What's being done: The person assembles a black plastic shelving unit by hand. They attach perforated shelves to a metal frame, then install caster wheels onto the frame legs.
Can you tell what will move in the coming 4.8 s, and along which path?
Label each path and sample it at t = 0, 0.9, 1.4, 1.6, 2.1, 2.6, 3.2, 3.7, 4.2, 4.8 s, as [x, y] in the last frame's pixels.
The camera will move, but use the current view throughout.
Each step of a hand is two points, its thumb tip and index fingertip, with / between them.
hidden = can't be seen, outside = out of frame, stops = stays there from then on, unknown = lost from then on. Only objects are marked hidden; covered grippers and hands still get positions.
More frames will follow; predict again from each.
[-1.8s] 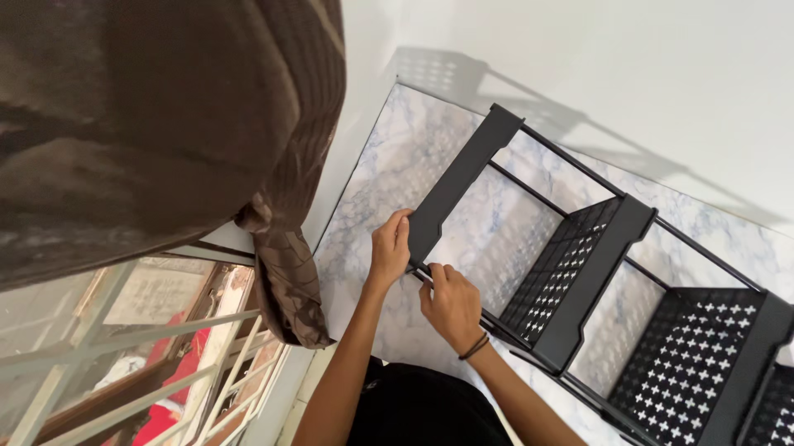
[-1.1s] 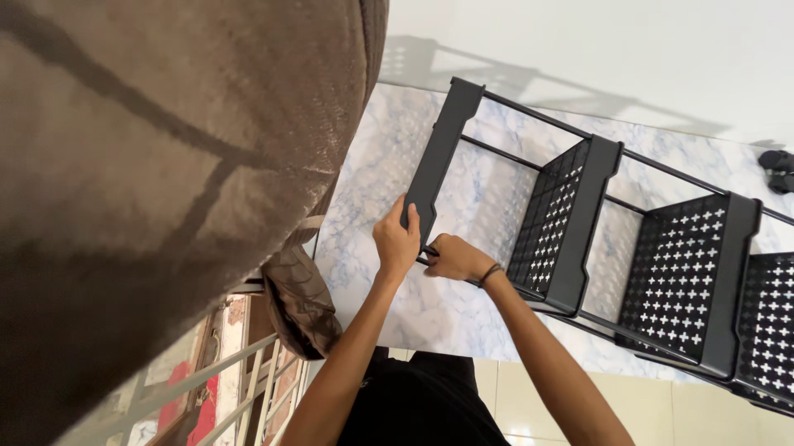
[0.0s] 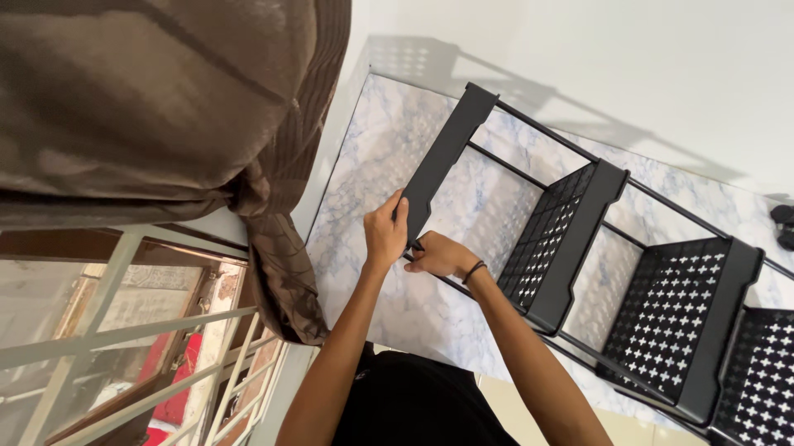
black plastic shelving unit: [593, 263] [600, 267] [602, 252] [601, 252] [597, 235] [597, 230] [592, 225] [588, 221] [604, 242] [609, 255]
left hand: [404, 198]/[404, 189] [409, 202]/[410, 190] [407, 195]/[407, 186] [411, 194]/[409, 185] [416, 191]/[415, 180] [414, 190]/[413, 182] [416, 188]/[415, 182] [415, 186]/[414, 181] [416, 190]/[417, 184] [419, 200]/[422, 192]
right hand: [411, 269]/[431, 264] [442, 255]/[443, 257] [436, 250]/[441, 250] [437, 247]/[440, 248] [435, 247]/[436, 244] [436, 244]/[438, 240] [432, 238]/[435, 234] [434, 234]/[437, 232] [432, 248]/[447, 243] [450, 252]/[456, 252]

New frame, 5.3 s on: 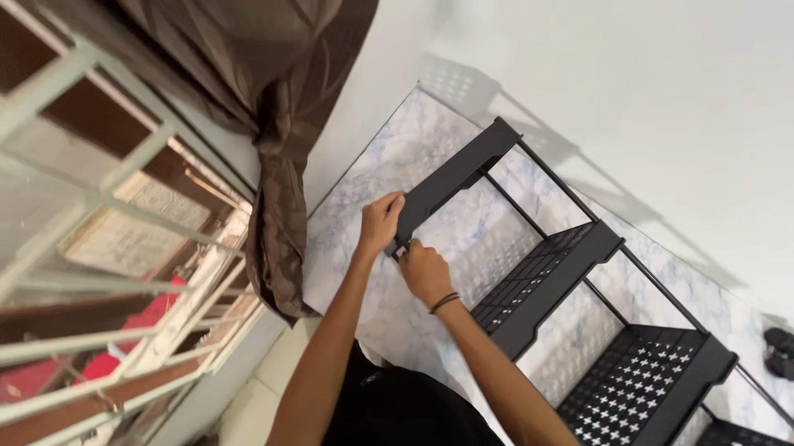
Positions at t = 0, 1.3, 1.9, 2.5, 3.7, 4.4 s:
black plastic shelving unit: [564, 297] [567, 268] stops
right hand: [404, 252]/[414, 251] [405, 245]/[411, 255] [407, 240]/[418, 245] [405, 236]/[408, 247] [406, 237]/[409, 248] [407, 244]/[418, 249]

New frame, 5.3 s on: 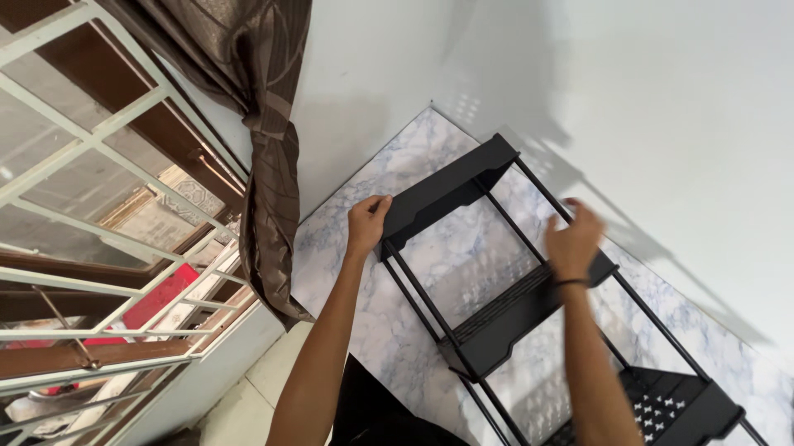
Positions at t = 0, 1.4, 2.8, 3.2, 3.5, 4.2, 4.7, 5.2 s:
black plastic shelving unit: [540, 310] [571, 306] [579, 285] [577, 286] [579, 280] [575, 285] [573, 288] [577, 278]
left hand: [389, 198]/[389, 201] [370, 212]/[372, 218] [441, 128]/[445, 131] [441, 128]/[446, 131] [437, 127]/[443, 129] stops
right hand: [553, 217]/[567, 203] [559, 218]/[571, 223] [450, 184]/[459, 189] [449, 181]/[452, 199] [446, 183]/[459, 195] [447, 177]/[452, 195] [447, 177]/[455, 191] [445, 173]/[459, 189]

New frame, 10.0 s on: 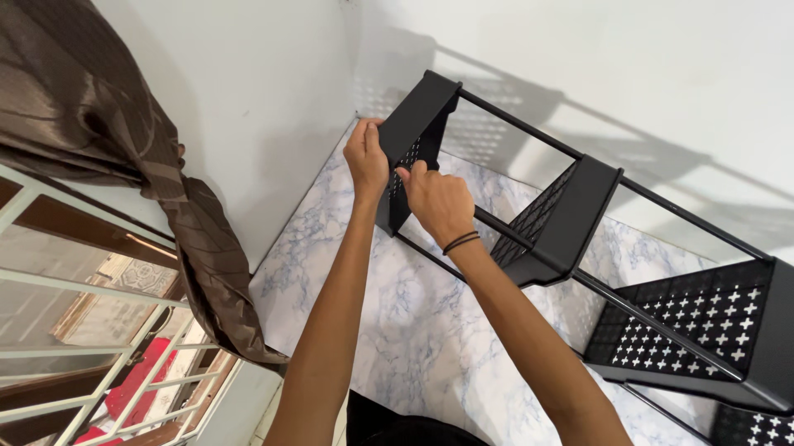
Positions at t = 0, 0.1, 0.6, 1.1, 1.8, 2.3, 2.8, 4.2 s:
black plastic shelving unit: [573, 243] [576, 244] [575, 244] [577, 241] [576, 233] [573, 231] stops

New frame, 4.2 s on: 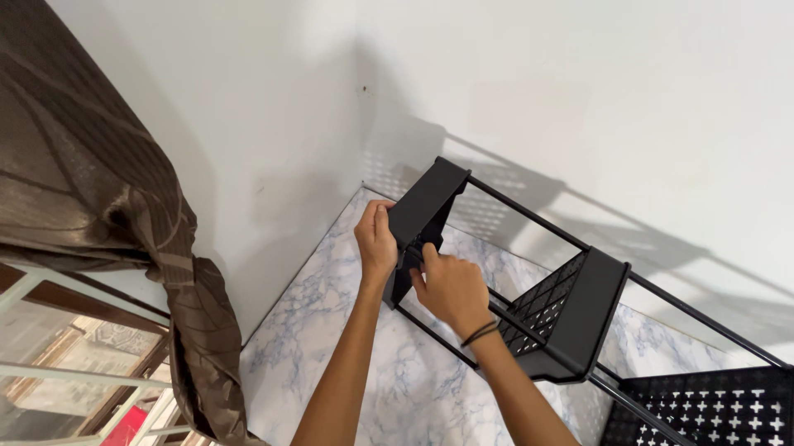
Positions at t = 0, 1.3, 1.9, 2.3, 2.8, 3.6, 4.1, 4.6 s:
black plastic shelving unit: [578, 325] [590, 343] [596, 376] [570, 438] outside outside outside [571, 444]
left hand: [379, 207]/[394, 207] [383, 215]/[399, 215] [362, 235]/[377, 235] [306, 301]/[322, 295] [357, 365]/[324, 323] [364, 384]/[339, 364] [368, 397]/[345, 370] [383, 323]/[373, 308]
right hand: [415, 270]/[432, 265] [431, 280]/[437, 281] [390, 311]/[415, 304] [339, 372]/[358, 374] [338, 426]/[351, 430] outside [362, 443]/[377, 406] [373, 403]/[388, 408]

